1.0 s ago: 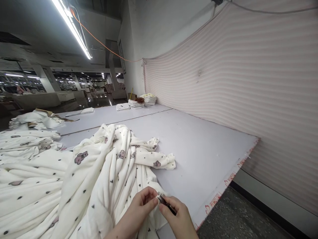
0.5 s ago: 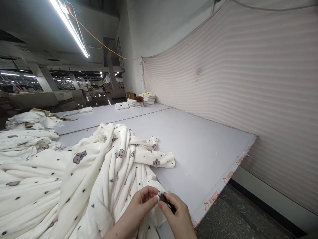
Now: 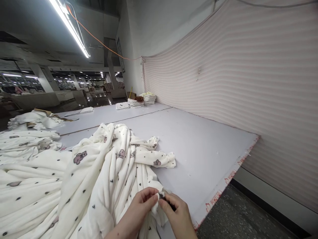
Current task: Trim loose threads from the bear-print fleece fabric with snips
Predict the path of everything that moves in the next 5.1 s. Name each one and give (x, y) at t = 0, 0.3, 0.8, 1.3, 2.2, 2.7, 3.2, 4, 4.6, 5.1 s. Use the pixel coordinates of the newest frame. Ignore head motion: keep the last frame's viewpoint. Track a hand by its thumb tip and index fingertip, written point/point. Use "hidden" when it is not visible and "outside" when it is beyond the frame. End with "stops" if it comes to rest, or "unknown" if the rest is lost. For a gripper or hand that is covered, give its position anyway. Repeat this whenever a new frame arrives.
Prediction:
black thread snips: (168, 202) (169, 202) (179, 175) (190, 197) (188, 221) (197, 222) (193, 237) (190, 233) (183, 223) (182, 219)
bunch of white bear-print fleece fabric: (87, 185) (87, 184) (88, 187) (84, 199) (93, 199) (94, 199) (92, 199) (91, 199) (91, 196) (93, 195)
left hand: (159, 194)/(160, 195) (160, 197)/(163, 197) (165, 218)/(162, 219) outside/(169, 235) (168, 228)/(174, 211) (164, 223)/(165, 230) (162, 226)/(166, 234) (169, 220)/(166, 221) (175, 220)/(175, 214) (178, 223)/(176, 223)
right hand: (160, 199)/(158, 203) (162, 200)/(160, 199) (176, 172)/(175, 167) (186, 196)/(182, 189) (181, 217)/(176, 215) (189, 215)/(188, 214) (184, 236)/(179, 228) (179, 227)/(178, 223) (176, 214)/(173, 218) (177, 213)/(173, 220)

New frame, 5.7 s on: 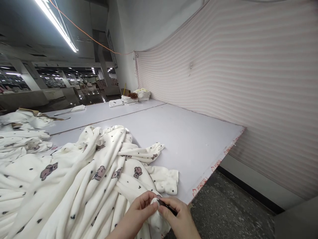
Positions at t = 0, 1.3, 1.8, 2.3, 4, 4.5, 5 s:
black thread snips: (168, 207) (187, 194) (177, 215) (169, 210) (158, 169) (173, 189) (184, 196)
bunch of white bear-print fleece fabric: (82, 187) (82, 187) (81, 190) (80, 187) (83, 178) (86, 182) (79, 190)
left hand: (160, 201)/(159, 203) (150, 203)/(153, 204) (146, 211)/(148, 221) (157, 204)/(158, 206) unknown
right hand: (159, 204)/(157, 201) (177, 193)/(176, 191) (172, 217)/(167, 207) (163, 208)/(159, 201) (155, 172)/(154, 174) (170, 188)/(168, 188) (173, 190)/(172, 196)

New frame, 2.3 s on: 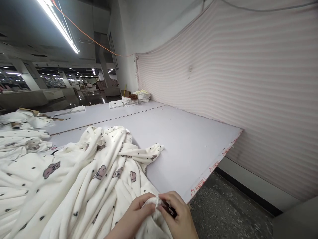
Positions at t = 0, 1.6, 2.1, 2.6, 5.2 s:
black thread snips: (169, 209) (158, 170) (172, 190) (183, 196) outside
bunch of white bear-print fleece fabric: (83, 186) (84, 178) (88, 181) (82, 188) outside
right hand: (162, 207)/(159, 200) (154, 173)/(154, 175) (169, 189)/(167, 189) (172, 190)/(172, 196) (211, 235)/(199, 218)

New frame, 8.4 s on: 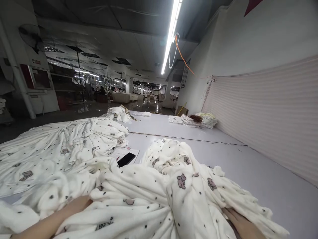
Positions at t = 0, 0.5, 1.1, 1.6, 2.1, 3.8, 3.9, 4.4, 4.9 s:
black thread snips: hidden hidden (224, 236) (264, 238) outside hidden hidden outside outside
bunch of white bear-print fleece fabric: (159, 199) (181, 232) outside outside hidden hidden hidden outside outside

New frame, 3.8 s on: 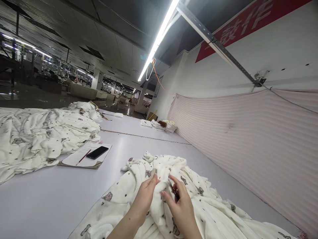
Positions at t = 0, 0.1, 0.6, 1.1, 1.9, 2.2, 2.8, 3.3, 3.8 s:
black thread snips: (175, 193) (177, 188) (167, 188) (127, 236) (145, 215) (132, 206) (150, 189) (135, 203) (139, 198)
bunch of white bear-print fleece fabric: (174, 202) (172, 202) (153, 205) (147, 211) (142, 209) (148, 206) (146, 204) (146, 200) (147, 204)
right hand: (167, 187)/(169, 178) (171, 183)/(170, 182) (159, 184)/(158, 182) (120, 233)/(121, 232) (133, 209)/(136, 206) (129, 205)/(130, 201) (145, 188)/(150, 190) (132, 199)/(133, 189) (136, 195)/(135, 192)

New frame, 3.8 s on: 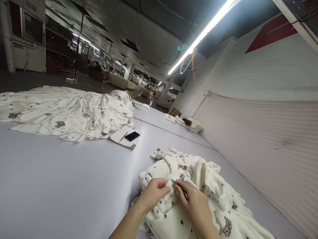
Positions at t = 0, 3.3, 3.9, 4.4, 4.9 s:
black thread snips: (181, 189) (203, 152) (204, 161) (209, 161) (208, 160)
bunch of white bear-print fleece fabric: (191, 198) (194, 168) (205, 163) (207, 164) (208, 162)
right hand: (179, 186)/(175, 182) (198, 150)/(197, 154) (199, 160)/(197, 161) (202, 160)/(202, 159) (205, 158)/(207, 163)

